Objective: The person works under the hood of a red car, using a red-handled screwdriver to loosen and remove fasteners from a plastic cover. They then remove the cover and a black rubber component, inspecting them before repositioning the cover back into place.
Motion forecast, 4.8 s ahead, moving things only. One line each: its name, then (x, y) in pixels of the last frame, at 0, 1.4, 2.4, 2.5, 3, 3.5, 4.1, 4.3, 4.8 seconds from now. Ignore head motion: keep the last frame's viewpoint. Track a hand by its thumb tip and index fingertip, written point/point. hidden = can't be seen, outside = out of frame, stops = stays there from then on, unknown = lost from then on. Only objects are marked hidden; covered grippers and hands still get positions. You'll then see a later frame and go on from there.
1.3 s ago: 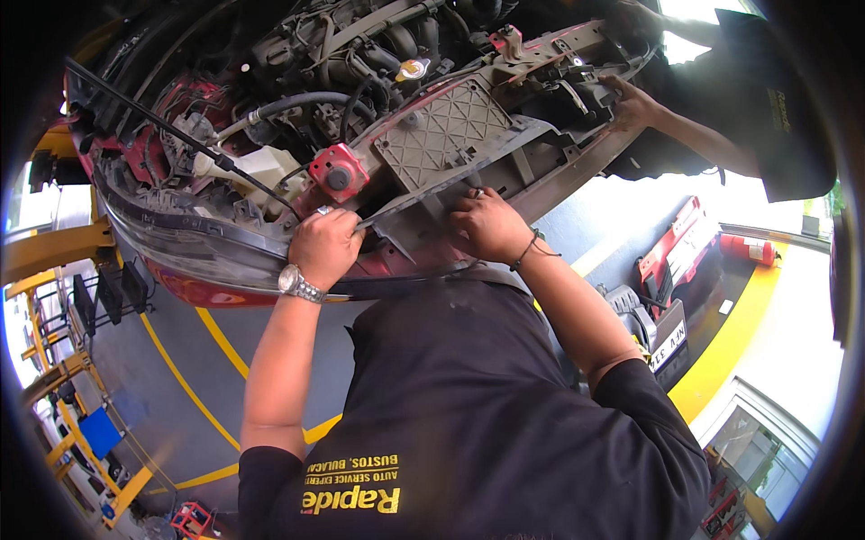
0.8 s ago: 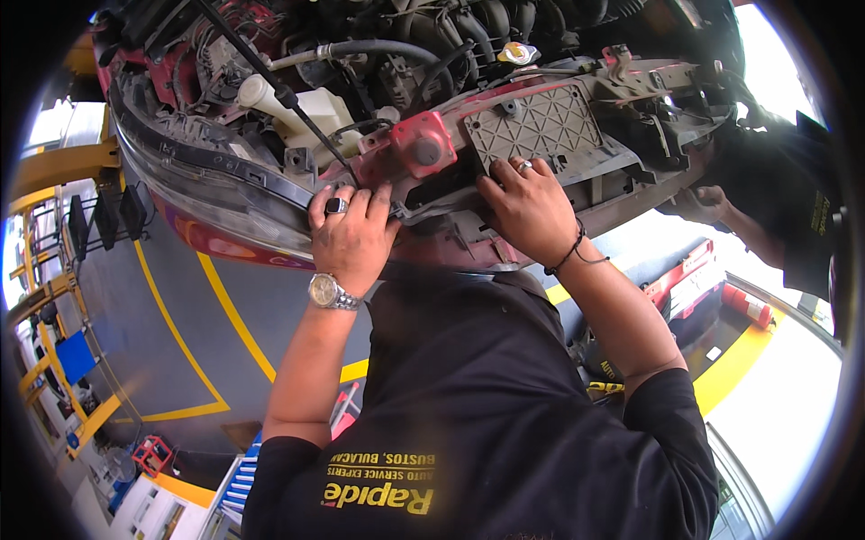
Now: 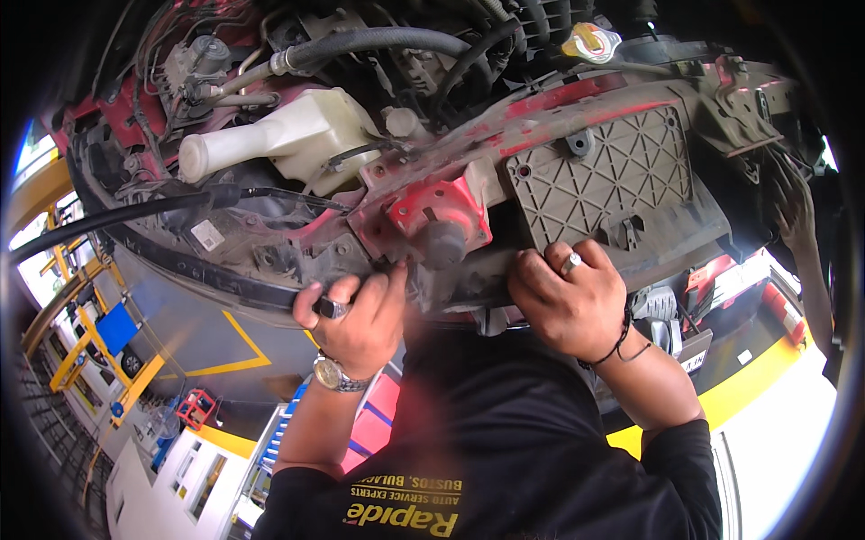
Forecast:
black handheld flashlight with strap: hidden hidden hidden hidden hidden hidden outside (528, 489) (521, 430)
left hand: (387, 294)/(396, 268) (427, 315)/(413, 300) (445, 295)/(415, 270) (450, 288)/(421, 261) (446, 292)/(423, 268) (449, 292)/(424, 264) (463, 413)/(411, 392) (476, 414)/(500, 396) (493, 410)/(522, 380)
right hand: (534, 298)/(523, 281) (523, 277)/(522, 268) (462, 160)/(430, 126) unknown

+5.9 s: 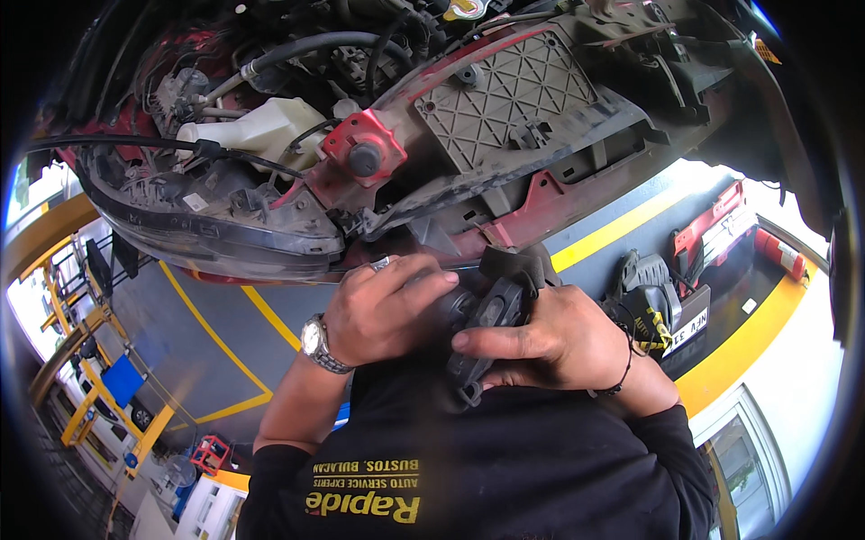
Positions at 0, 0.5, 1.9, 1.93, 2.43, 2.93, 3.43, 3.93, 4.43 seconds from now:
black handheld flashlight with strap: (485, 324) (487, 329) (501, 119) (503, 120) (518, 130) (567, 156) (576, 119) (513, 163) (514, 182)
left hand: (427, 312)/(448, 273) (433, 343)/(467, 291) (364, 254)/(324, 224) (373, 262)/(332, 229) (362, 260)/(357, 234) (376, 265)/(362, 235) (387, 249)/(349, 213) (381, 174)/(380, 112) (382, 169)/(380, 103)
right hand: (494, 384)/(448, 343) (510, 394)/(462, 353) (526, 172)/(537, 70) (527, 171)/(540, 71) (533, 186)/(553, 85) (607, 110)/(586, 121) (565, 148)/(627, 74) (514, 205)/(580, 111) (513, 209)/(582, 112)

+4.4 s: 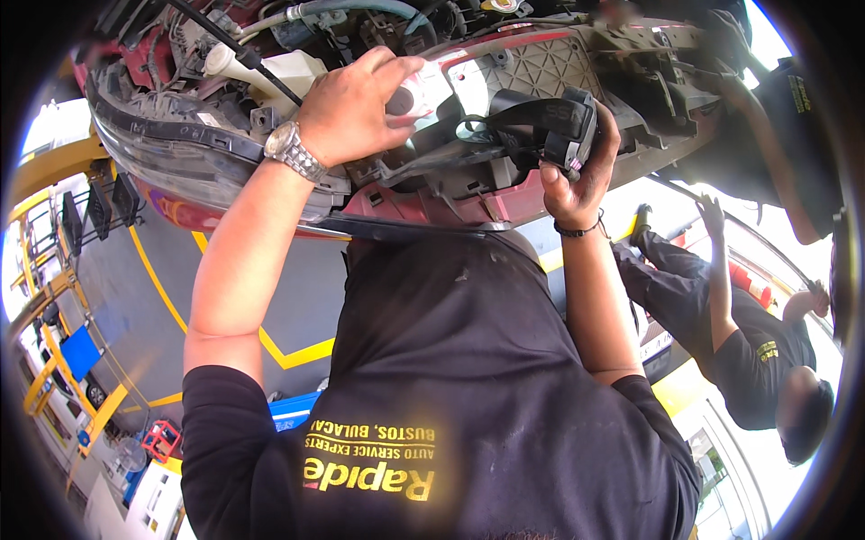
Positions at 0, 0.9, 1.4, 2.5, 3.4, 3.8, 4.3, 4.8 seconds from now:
black handheld flashlight with strap: (549, 127) (539, 131) (469, 186) (545, 184) (492, 90) (503, 98) (517, 99) (609, 129)
left hand: (403, 124)/(418, 63) (403, 136)/(422, 76) (428, 145)/(447, 115) (422, 146)/(430, 118) (421, 149)/(411, 130) (415, 141)/(410, 123) (415, 149)/(418, 126) (426, 142)/(433, 118)
right hand: (531, 167)/(595, 100) (525, 170)/(587, 100) (482, 260)/(511, 139) (547, 215)/(532, 135) (513, 140)/(509, 45) (535, 150)/(514, 62) (539, 156)/(526, 58) (598, 104)/(605, 68)

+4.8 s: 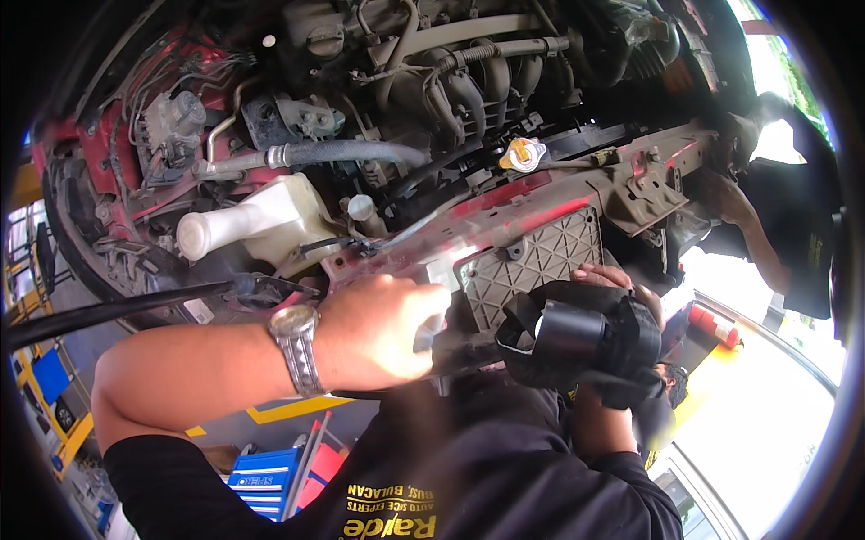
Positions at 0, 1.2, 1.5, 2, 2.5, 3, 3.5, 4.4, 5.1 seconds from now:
left hand: (426, 353)/(432, 323) (428, 353)/(433, 319) (427, 355)/(431, 322) (428, 349)/(432, 320) (421, 350)/(423, 316) (392, 336)/(396, 309) (392, 326)/(394, 296) (364, 323)/(370, 269) (354, 330)/(348, 269)

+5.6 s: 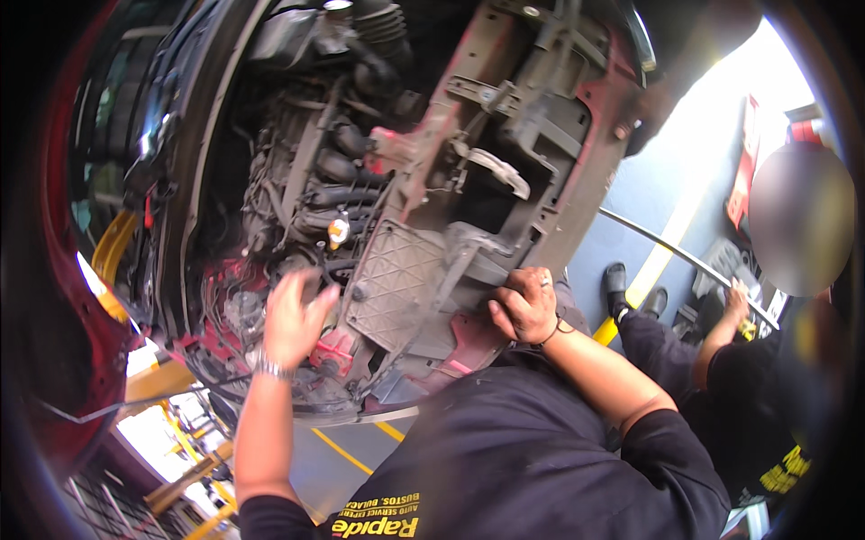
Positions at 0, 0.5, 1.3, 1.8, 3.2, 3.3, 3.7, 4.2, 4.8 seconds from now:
left hand: (331, 292)/(315, 274) (409, 162)/(429, 183) (377, 163)/(410, 192) (365, 172)/(392, 203) (363, 265)/(379, 277) (371, 274)/(387, 286) (376, 274)/(391, 280) (374, 256)/(395, 268) (373, 259)/(394, 272)
right hand: (492, 305)/(499, 293) (498, 303)/(504, 290) (491, 313)/(493, 302) (485, 312)/(491, 303) (508, 287)/(511, 278) (508, 286)/(511, 277) (510, 279)/(514, 274) (511, 273)/(515, 266) (505, 272)/(513, 269)

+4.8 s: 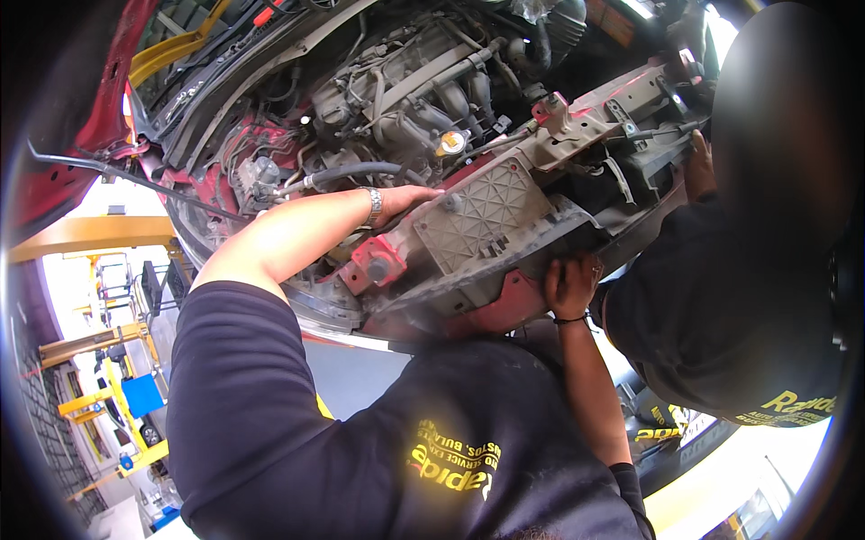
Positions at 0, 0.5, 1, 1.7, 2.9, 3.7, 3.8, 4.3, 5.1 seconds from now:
left hand: (441, 192)/(445, 215) (449, 186)/(456, 212) (458, 184)/(449, 205) (449, 190)/(448, 204) (447, 188)/(437, 203) (467, 189)/(458, 210) (464, 190)/(456, 213) (457, 192)/(447, 228) (443, 183)/(445, 225)
right hand: (553, 262)/(561, 262) (554, 264)/(562, 264) (556, 263)/(565, 262) (555, 260)/(565, 263) (557, 260)/(567, 263) (422, 250)/(413, 219) (420, 251)/(413, 220) (415, 287)/(394, 237) (414, 283)/(394, 241)

